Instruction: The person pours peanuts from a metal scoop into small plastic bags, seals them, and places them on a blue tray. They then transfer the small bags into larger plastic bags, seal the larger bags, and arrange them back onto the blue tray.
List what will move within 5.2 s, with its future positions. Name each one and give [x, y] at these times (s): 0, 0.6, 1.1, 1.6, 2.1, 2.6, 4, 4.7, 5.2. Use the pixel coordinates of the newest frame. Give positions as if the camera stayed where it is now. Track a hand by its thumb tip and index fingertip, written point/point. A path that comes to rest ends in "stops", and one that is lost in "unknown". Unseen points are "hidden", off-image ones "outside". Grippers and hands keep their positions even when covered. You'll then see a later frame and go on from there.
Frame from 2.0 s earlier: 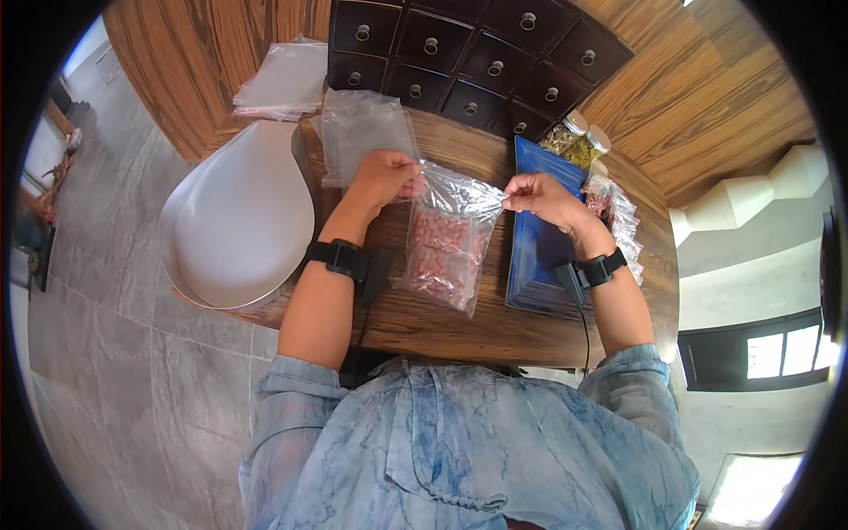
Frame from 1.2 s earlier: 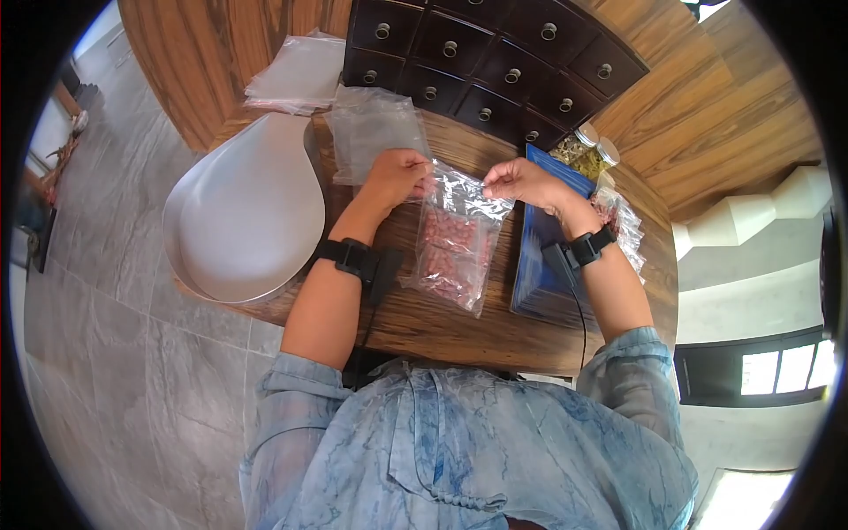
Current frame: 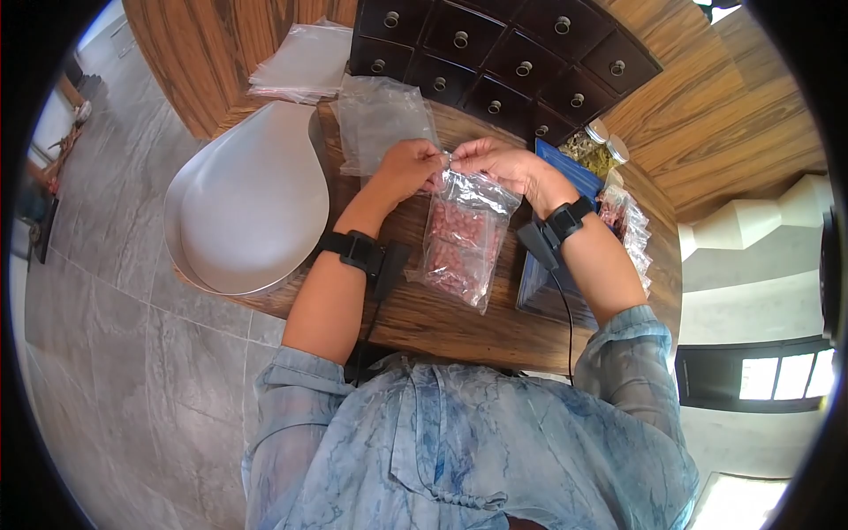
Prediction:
large zip bag of peanut packets: [465, 237] [466, 240] [465, 238] [465, 236] [464, 235] [462, 231] [456, 229] [489, 234] [493, 237]
left hand: [444, 157]/[443, 164] [446, 161]/[445, 165] [447, 161]/[444, 166] [447, 161]/[441, 166] [442, 158]/[439, 164] [435, 155]/[431, 161] [438, 148]/[429, 148] [464, 269]/[452, 239] [468, 258]/[472, 239]
right hand: [451, 167]/[451, 167] [450, 168]/[451, 167] [452, 170]/[451, 168] [466, 177]/[464, 176] [485, 186]/[484, 185] [497, 190]/[499, 189] [467, 186]/[468, 173] [531, 201]/[532, 200] [533, 204]/[534, 205]

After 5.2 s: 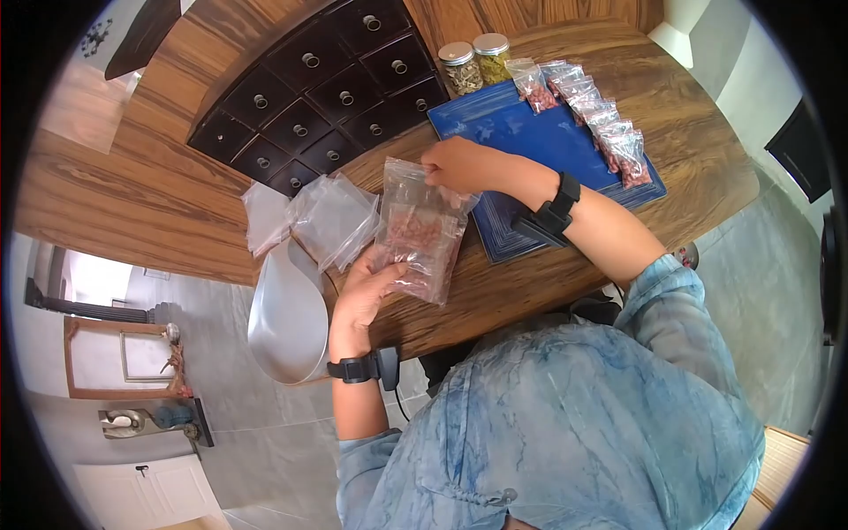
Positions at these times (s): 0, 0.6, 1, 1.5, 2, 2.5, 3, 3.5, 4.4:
large zip bag of peanut packets: [421, 231] [420, 237] [465, 224] [483, 219] [489, 196] [499, 150] [478, 151] stops
large clear zip bag: [335, 220] [335, 220] [335, 220] [335, 220] [335, 220] [335, 220] [335, 220] [339, 215] [394, 239]
left hand: [404, 265]/[406, 246] [367, 246]/[374, 213] [432, 237]/[438, 212] [434, 200]/[457, 198] [467, 199]/[475, 176] [497, 134]/[485, 101] [466, 162]/[439, 125] [337, 241]/[325, 235] [414, 235]/[414, 240]
right hand: [429, 179]/[436, 177] [471, 208]/[439, 206] [494, 229]/[462, 198] [513, 221]/[495, 190] [517, 211]/[503, 181] [550, 210]/[536, 202] [563, 227]/[554, 219] [502, 282]/[498, 278] [444, 260]/[446, 246]

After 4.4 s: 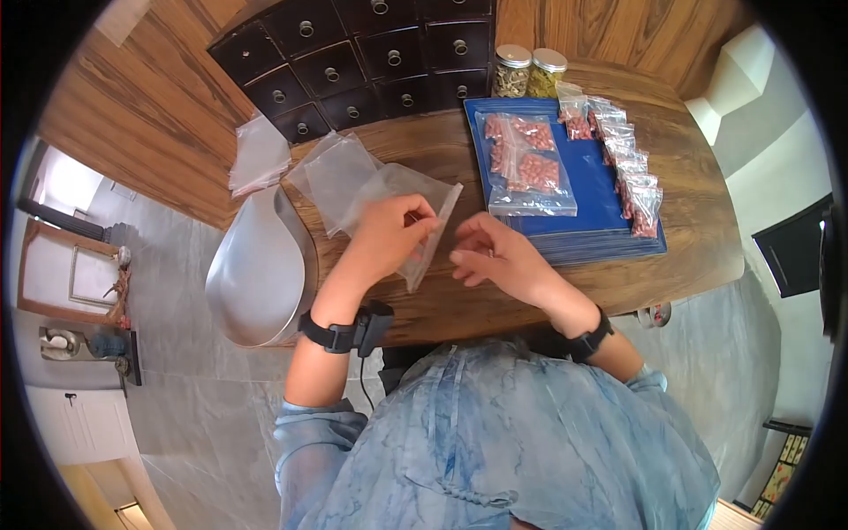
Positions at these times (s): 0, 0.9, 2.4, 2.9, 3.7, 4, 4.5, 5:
large clear zip bag: [404, 219] [387, 227] [389, 243] [372, 238] [370, 236] [370, 236] [381, 237] [359, 252]
small bag of peanuts: [575, 113] [575, 113] [571, 107] [460, 214] [452, 239] [464, 245] [458, 257] [437, 271]
left hand: [432, 221]/[429, 225] [414, 249]/[403, 230] [417, 264]/[411, 250] [433, 260]/[405, 201] [453, 271]/[444, 234] [450, 274]/[424, 242] [419, 265]/[412, 253] [405, 249]/[402, 247]
right hand: [459, 255]/[461, 242] [445, 253]/[438, 234] [576, 94]/[572, 88] [479, 185]/[469, 169] [464, 220]/[461, 197] [467, 241]/[453, 239] [460, 245]/[449, 248] [434, 261]/[438, 268]

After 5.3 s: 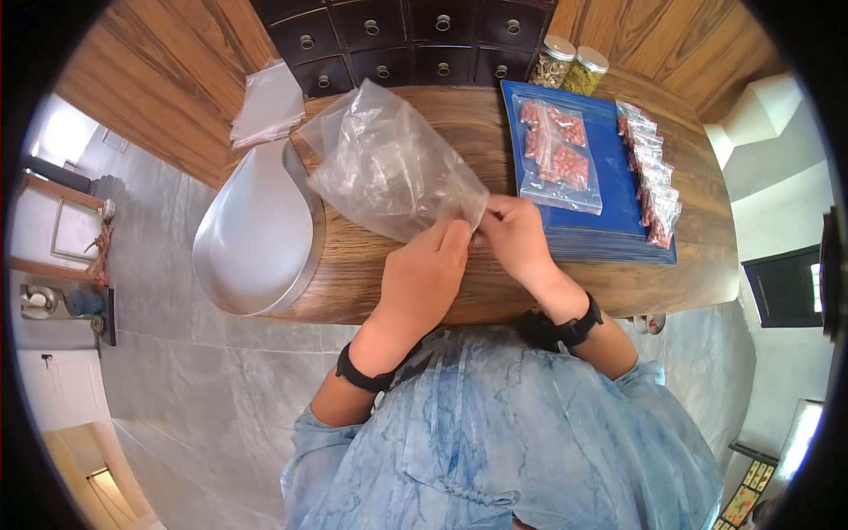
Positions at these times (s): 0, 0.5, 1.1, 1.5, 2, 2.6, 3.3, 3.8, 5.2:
large clear zip bag: [395, 164] [400, 196] [398, 221] [407, 228] [434, 224] [437, 227] [411, 222] [423, 228] [425, 219]
small bag of peanuts: [457, 220] [432, 228] [399, 239] [375, 246] [402, 234] [402, 236] [395, 237] [390, 243] [390, 243]
small bag of peanuts: [662, 223] [662, 223] [662, 223] [662, 223] [662, 223] [662, 223] [662, 223] [662, 223] [539, 293]
left hand: [462, 240]/[461, 232] [461, 220]/[460, 211] [488, 252]/[495, 231] [493, 253]/[497, 239] [403, 200]/[381, 180] [371, 192]/[377, 198] [386, 202]/[373, 198] [375, 194]/[354, 166] [515, 269]/[541, 245]
right hand: [476, 211]/[465, 215] [462, 223]/[457, 220] [427, 223]/[411, 216] [417, 237]/[401, 226] [400, 229]/[379, 213] [410, 230]/[404, 235] [443, 245]/[436, 233] [680, 212]/[688, 182] [554, 259]/[518, 255]

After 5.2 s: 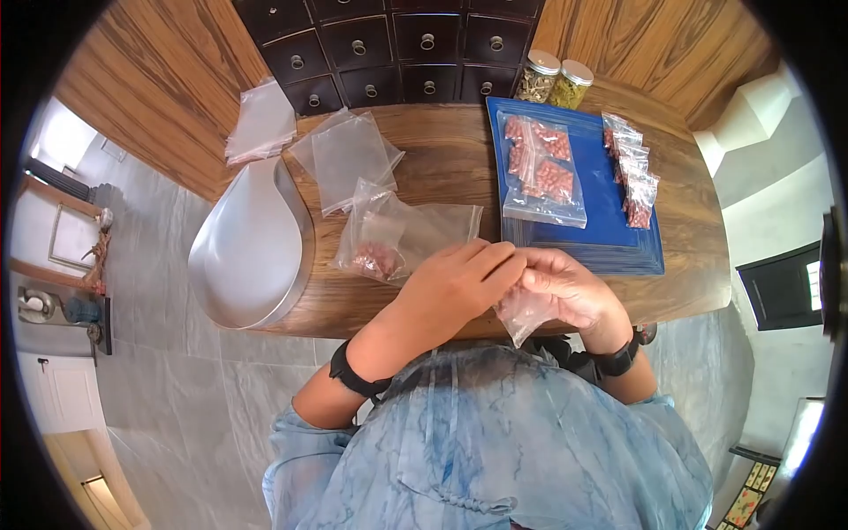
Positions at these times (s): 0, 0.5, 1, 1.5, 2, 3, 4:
large clear zip bag: [405, 237] [405, 237] [402, 236] [382, 239] [375, 249] [381, 246] [404, 244]
small bag of peanuts: [525, 307] [503, 285] [450, 240] [414, 229] [377, 235] [377, 236] [369, 238]
left hand: [494, 284]/[518, 261] [450, 270]/[439, 248] [452, 263]/[448, 254] [457, 260]/[447, 256] [469, 258]/[460, 246] [461, 261]/[455, 247] [339, 183]/[331, 166]
right hand: [531, 274]/[497, 270] [505, 271]/[493, 257] [442, 242]/[431, 231] [419, 223]/[410, 219] [403, 243]/[389, 239] [389, 246]/[386, 226] [515, 255]/[504, 235]

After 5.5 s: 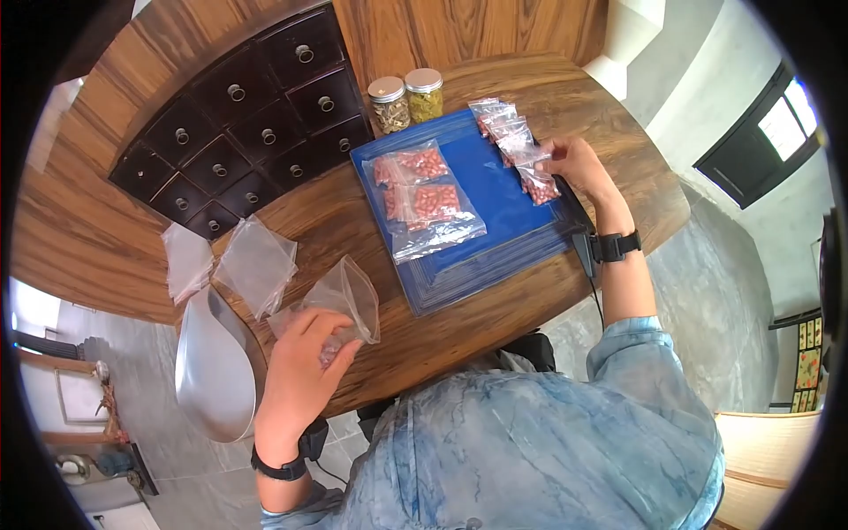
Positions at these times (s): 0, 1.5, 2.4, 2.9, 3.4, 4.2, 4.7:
large clear zip bag: [331, 307] [311, 330] [306, 341] [310, 340] [325, 325] [310, 321] [310, 321]
small bag of peanuts: [537, 176] [371, 287] [347, 331] [366, 300] [351, 330] hidden hidden
small bag of peanuts: [518, 150] [518, 150] [518, 150] [518, 150] [518, 154] [422, 250] [413, 318]
left hand: [350, 348]/[345, 327] [359, 312]/[345, 314] [372, 314]/[350, 305] [355, 319]/[342, 295] [369, 324]/[353, 296] [369, 277]/[413, 277] [364, 272]/[373, 269]
right hand: [538, 165]/[545, 153] [362, 271]/[360, 276] [364, 306]/[360, 302] [369, 315]/[371, 295] [503, 150]/[506, 138] [441, 259]/[433, 251] [412, 295]/[394, 262]

